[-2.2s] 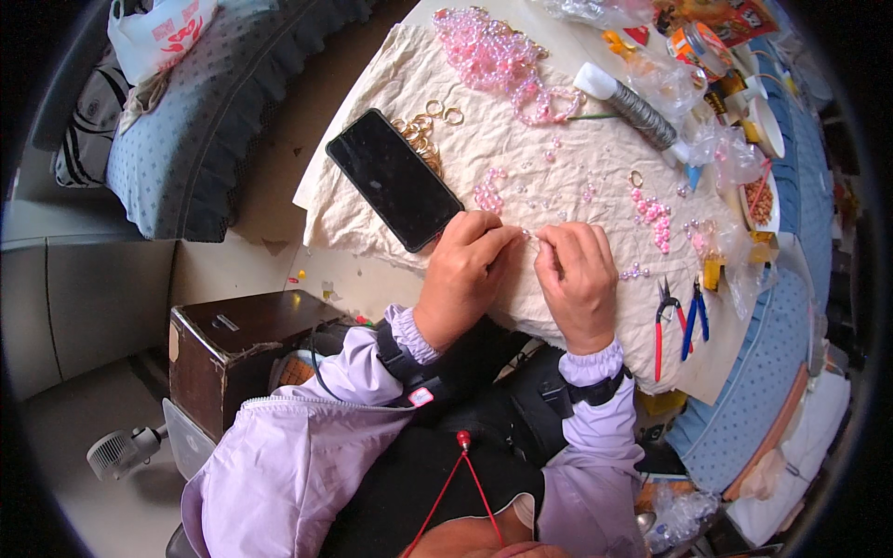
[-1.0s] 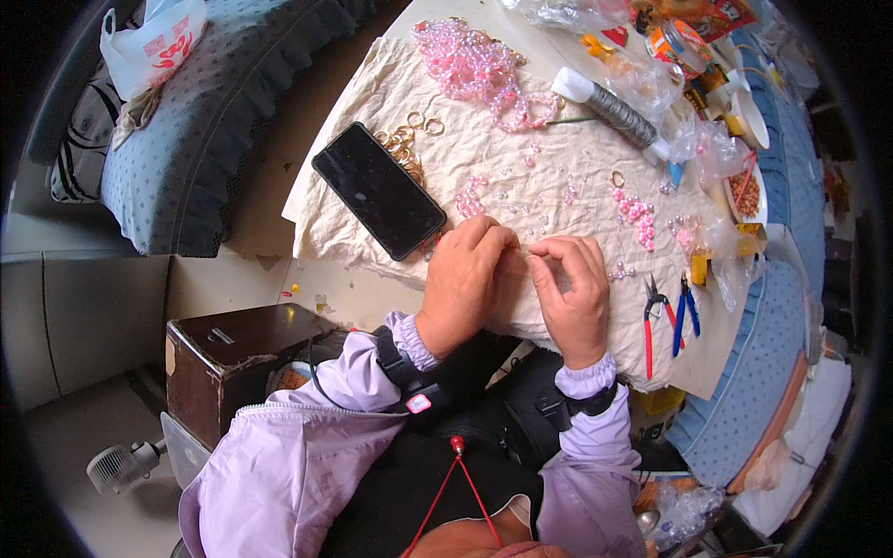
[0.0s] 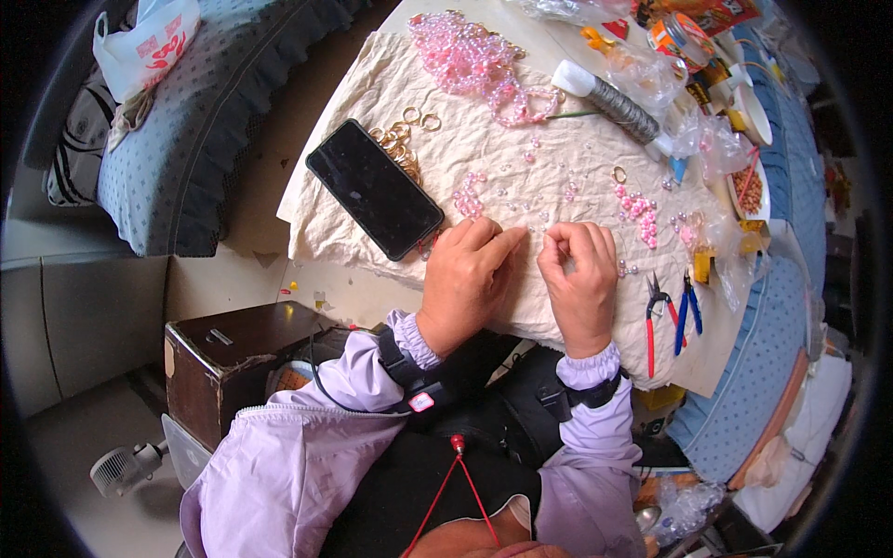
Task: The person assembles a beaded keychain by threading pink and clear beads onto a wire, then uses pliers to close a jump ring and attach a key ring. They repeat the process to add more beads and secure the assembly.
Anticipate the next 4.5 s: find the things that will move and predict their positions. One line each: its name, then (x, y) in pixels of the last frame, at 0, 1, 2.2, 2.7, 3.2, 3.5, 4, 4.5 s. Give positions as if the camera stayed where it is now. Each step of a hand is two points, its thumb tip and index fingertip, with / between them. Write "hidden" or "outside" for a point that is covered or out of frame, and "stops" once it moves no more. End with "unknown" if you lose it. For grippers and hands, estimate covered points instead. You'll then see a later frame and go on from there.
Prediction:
thin beading wire: (540, 232) (521, 237) (547, 223) (548, 223) (546, 222) (541, 238) (537, 255) (527, 248)
small bunch of loose pink and clear beads: (469, 195) (469, 195) hidden hidden hidden (518, 227) (513, 220) (513, 220)
left hand: (511, 254)/(522, 230) (503, 252)/(504, 240) (476, 221)/(490, 169) (495, 255)/(511, 199) (524, 246)/(536, 186) (506, 266)/(512, 198) (500, 262)/(493, 252) (497, 264)/(498, 253)
right hand: (551, 244)/(556, 235) (525, 246)/(533, 235) (541, 229)/(550, 226) (547, 228)/(557, 225) (548, 227)/(557, 225) (546, 246)/(554, 240) (541, 262)/(551, 260) (533, 256)/(542, 250)

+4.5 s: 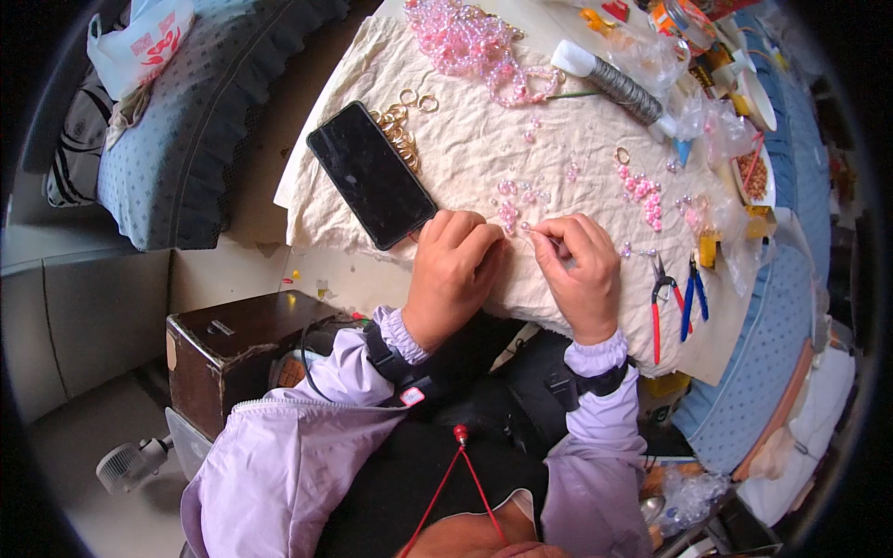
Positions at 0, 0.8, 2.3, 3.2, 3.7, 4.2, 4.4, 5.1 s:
thin beading wire: (529, 230) (542, 200) (540, 201) (539, 223) (532, 237) (560, 207) stops
left hand: (499, 247)/(499, 235) (504, 247)/(503, 233) (523, 217)/(530, 200) (514, 242)/(518, 228) (520, 248)/(523, 233) (522, 238)/(531, 218) stops
right hand: (536, 239)/(545, 232) (553, 205)/(555, 197) (549, 209)/(555, 203) (556, 230)/(557, 217) (537, 245)/(542, 232) (571, 211)/(574, 201) (568, 214)/(567, 199) (567, 214)/(567, 199)

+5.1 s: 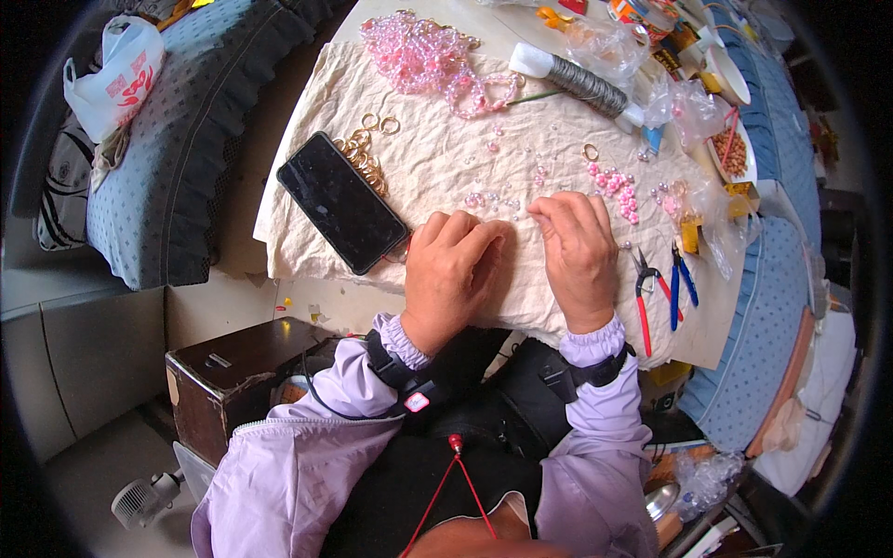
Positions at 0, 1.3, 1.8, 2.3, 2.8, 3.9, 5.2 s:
thin beading wire: (526, 212) (524, 209) (521, 215) (515, 217) (506, 238) stops
left hand: (497, 245)/(501, 229) (496, 244)/(500, 227) (504, 227)/(507, 218) (505, 232)/(506, 222) (478, 252)/(482, 242) (478, 254)/(476, 242) (471, 253)/(471, 247)
right hand: (540, 218)/(537, 204) (538, 219)/(535, 207) (532, 218)/(535, 214) (522, 225)/(527, 210) (520, 241)/(523, 235) (518, 250)/(521, 245) (512, 248)/(516, 244)

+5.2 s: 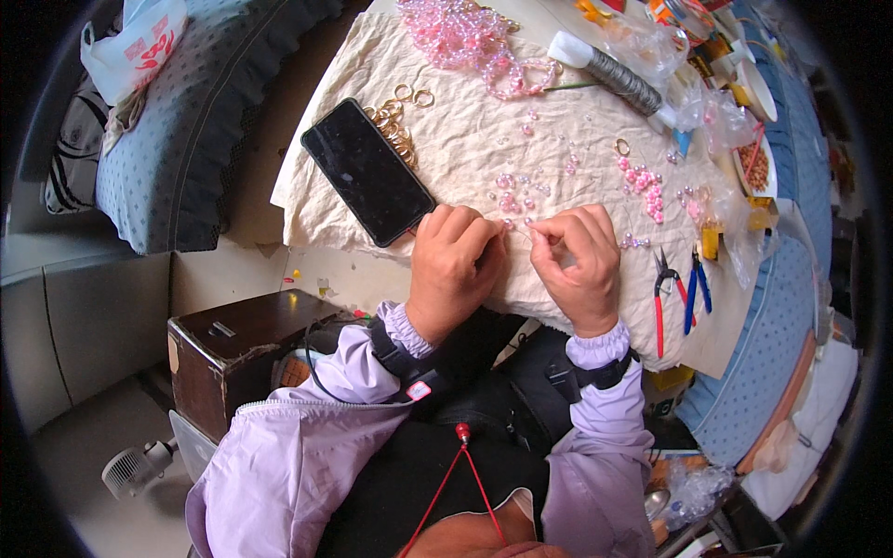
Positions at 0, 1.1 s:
thin beading wire: (529, 226) (510, 228)

